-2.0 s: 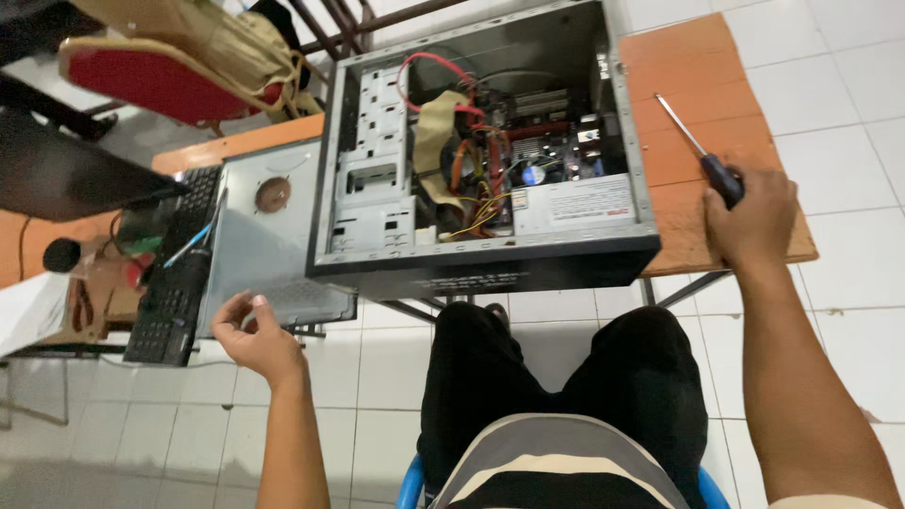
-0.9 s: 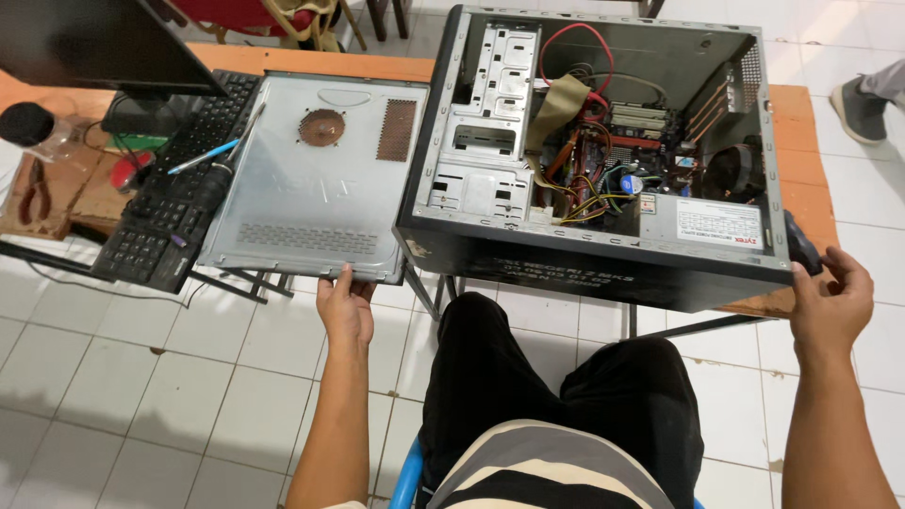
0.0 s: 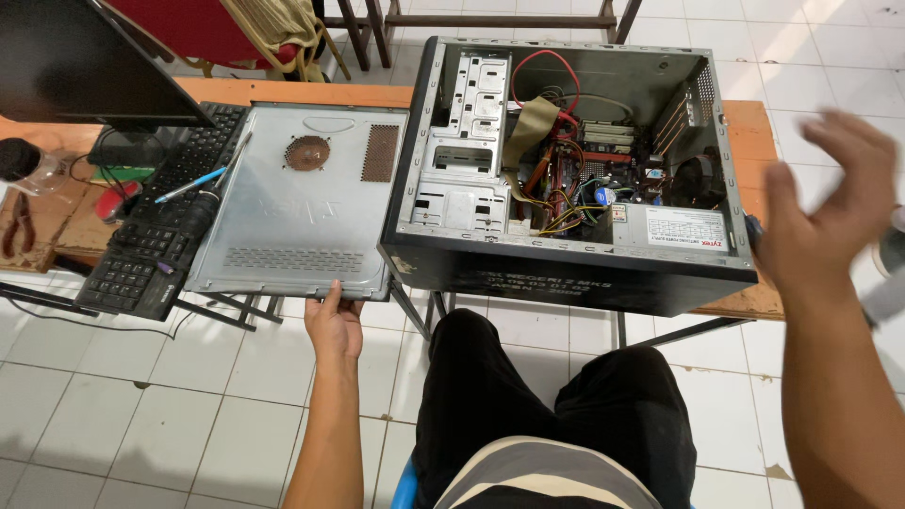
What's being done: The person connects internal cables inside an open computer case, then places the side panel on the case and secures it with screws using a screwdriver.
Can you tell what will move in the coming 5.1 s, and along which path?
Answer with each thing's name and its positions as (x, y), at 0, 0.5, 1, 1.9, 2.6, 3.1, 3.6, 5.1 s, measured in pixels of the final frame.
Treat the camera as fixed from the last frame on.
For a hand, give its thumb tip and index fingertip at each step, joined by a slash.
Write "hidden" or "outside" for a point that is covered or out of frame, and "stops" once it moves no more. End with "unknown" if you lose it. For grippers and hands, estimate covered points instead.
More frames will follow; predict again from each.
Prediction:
red SATA cable: (546, 54) (546, 54) (545, 112) (553, 97) (557, 91) (565, 84) (613, 107) (609, 168)
beige ribbon cable: (530, 129) (530, 129) (530, 129) (530, 129) (530, 129) (552, 121) (575, 130) (609, 140)
left hand: (338, 281)/(326, 278) (338, 281)/(327, 271) (338, 281)/(325, 270) (341, 282)/(328, 273) (384, 233)/(368, 228) (548, 141)/(529, 130) (603, 201)/(599, 179) (598, 143)/(596, 138)
right hand: (779, 153)/(805, 130) (537, 98)/(525, 46) (547, 100)/(553, 97) (569, 93)/(561, 78) (580, 90)/(581, 74) (593, 90)/(588, 79) (606, 102)/(598, 101) (639, 156)/(636, 142)

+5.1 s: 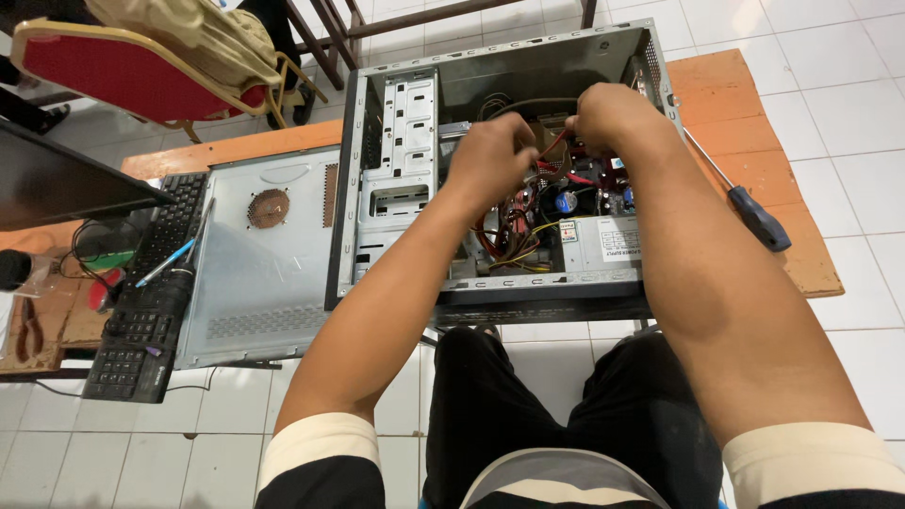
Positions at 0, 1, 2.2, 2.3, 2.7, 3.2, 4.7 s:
red SATA cable: (563, 170) (527, 156) (525, 159) (525, 159) (525, 159) (525, 159) (533, 141)
beige ribbon cable: (552, 144) (538, 171) (515, 148) stops
dark gray cable: (534, 102) (534, 102) (506, 98) (501, 100) (515, 93) (500, 96) (471, 101)
left hand: (535, 153)/(532, 148) (499, 179)/(508, 181) (494, 109)/(490, 103) (495, 117)/(494, 110) (510, 144)/(520, 145) (498, 107)/(501, 102) (491, 168)/(489, 171)
right hand: (594, 149)/(589, 133) (522, 154)/(534, 161) (551, 93)/(550, 87) (541, 113)/(540, 109) (551, 148)/(576, 142) (547, 111)/(559, 91) (521, 97)/(519, 85)

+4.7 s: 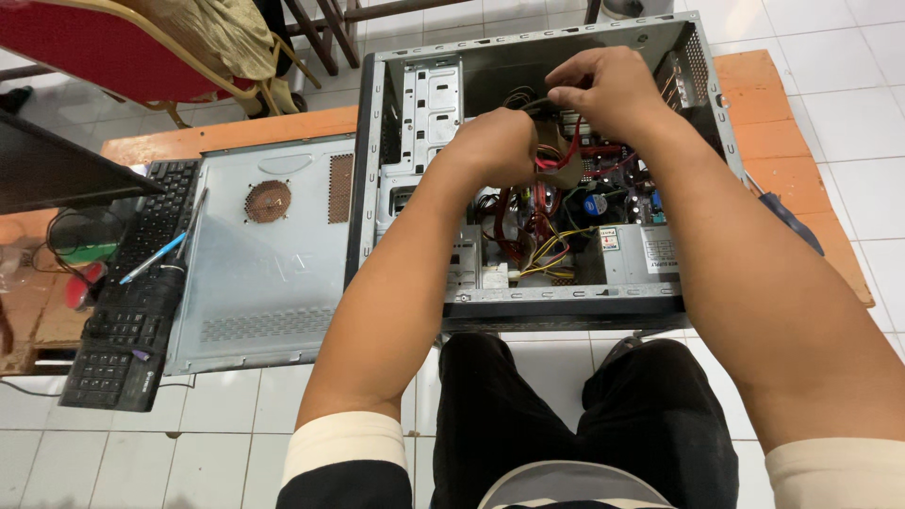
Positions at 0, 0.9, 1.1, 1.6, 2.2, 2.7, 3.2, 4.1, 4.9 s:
red SATA cable: (571, 144) (624, 122) (628, 126) (624, 118) (610, 97) (629, 114) (601, 160) (602, 168) (533, 113)
beige ribbon cable: (557, 153) hidden hidden hidden (563, 152) (558, 132) (556, 128) (551, 133) (550, 155)
dark gray cable: (534, 102) (556, 100) stops
left hand: (520, 170)/(516, 173) (508, 209)/(514, 211) (510, 208)/(520, 207) (516, 207)/(525, 203) (558, 196)/(537, 179) (528, 151)/(532, 151) (539, 147)/(537, 141) (515, 120)/(528, 112) (507, 88)/(515, 71)
right hand: (551, 95)/(549, 82) (520, 146)/(518, 138) (525, 142)/(515, 141) (523, 133)/(525, 142) (604, 38)/(596, 37) (598, 84)/(593, 85) (571, 160)/(575, 160) (563, 155)/(572, 136) (532, 135)/(544, 120)

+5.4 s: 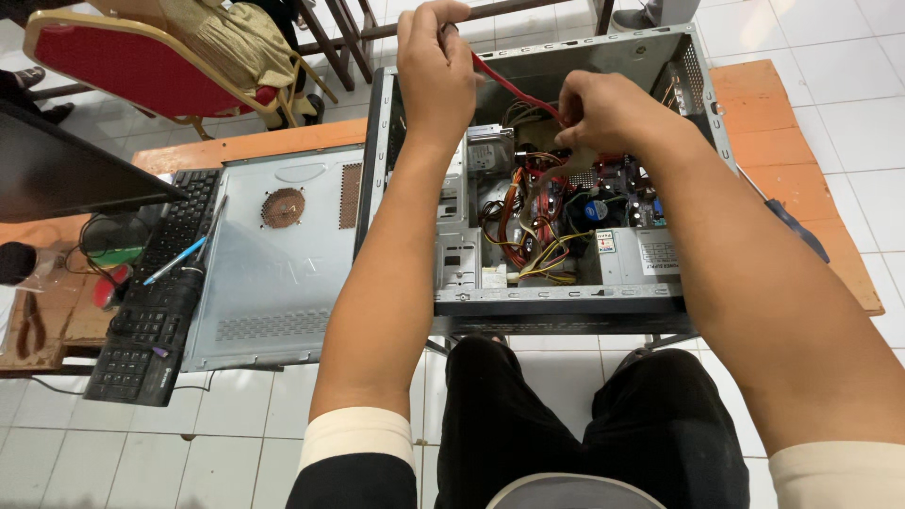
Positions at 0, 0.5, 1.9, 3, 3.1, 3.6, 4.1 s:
red SATA cable: (509, 86) (512, 48) (641, 73) stops
beige ribbon cable: (563, 158) (562, 152) (572, 192) stops
dark gray cable: (529, 113) (529, 113) (533, 114) (552, 127) (556, 125) (563, 122) (564, 122)
left hand: (447, 32)/(466, 16) (394, 9)/(408, 12) (519, 123)/(523, 115) (497, 132)/(510, 137) (497, 133)/(510, 136) (505, 133)/(512, 129) (503, 133)/(510, 128)
right hand: (558, 144)/(568, 120) (577, 156)/(579, 152) (533, 127)/(534, 128) (548, 142)/(537, 143) (542, 146)/(535, 141) (536, 139)/(536, 140) (544, 132)/(541, 138)

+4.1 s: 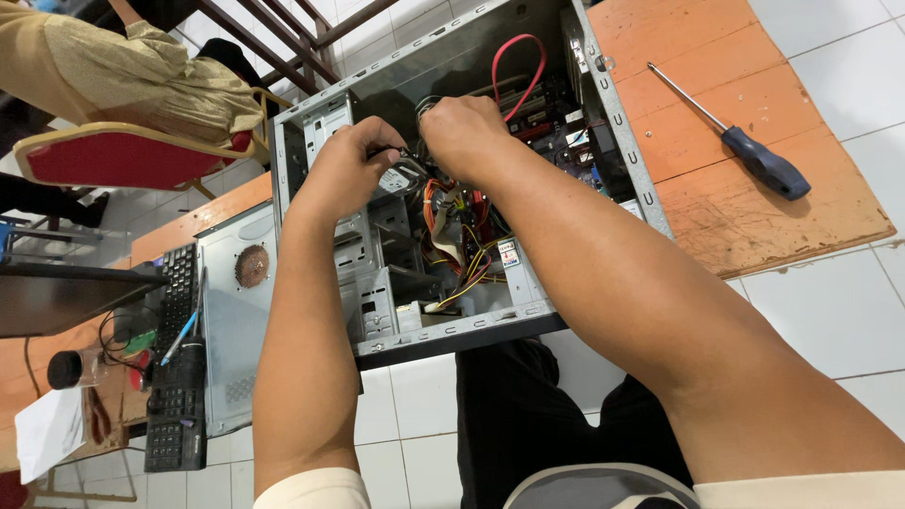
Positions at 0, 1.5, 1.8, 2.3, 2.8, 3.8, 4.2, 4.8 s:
right hand: (445, 135)/(446, 141) (453, 165)/(436, 150) (447, 152)/(439, 155) (439, 157)/(437, 160) (446, 161)/(440, 161) (446, 162)/(437, 164) (444, 162)/(438, 161) (450, 155)/(437, 155)

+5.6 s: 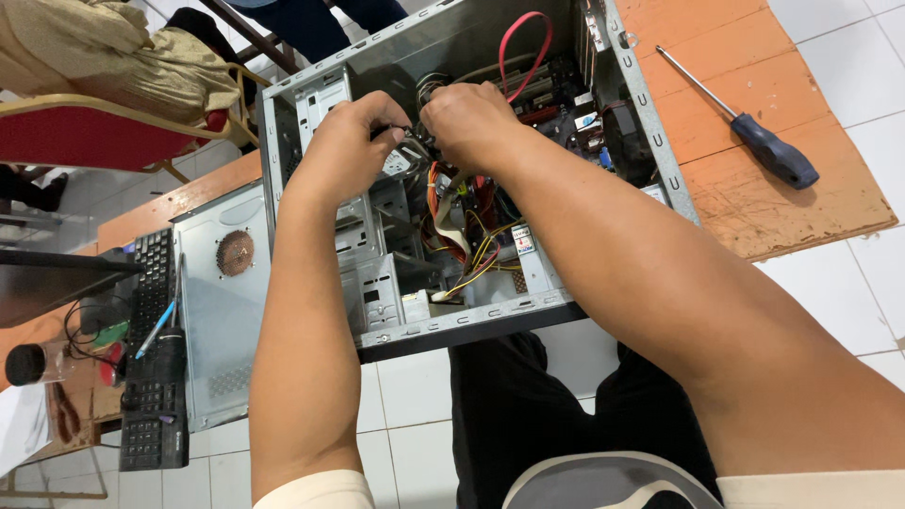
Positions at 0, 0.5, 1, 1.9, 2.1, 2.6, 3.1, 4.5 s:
dark gray cable: (412, 133) (413, 134) (414, 131) (416, 125) (416, 127) (416, 126) (419, 116) (420, 124)
left hand: (394, 133)/(405, 130) (392, 133)/(404, 131) (395, 132)/(404, 130) (388, 131)/(401, 129) (390, 133)/(401, 129) (389, 130)/(403, 127) (386, 131)/(402, 130) (409, 143)/(409, 128)

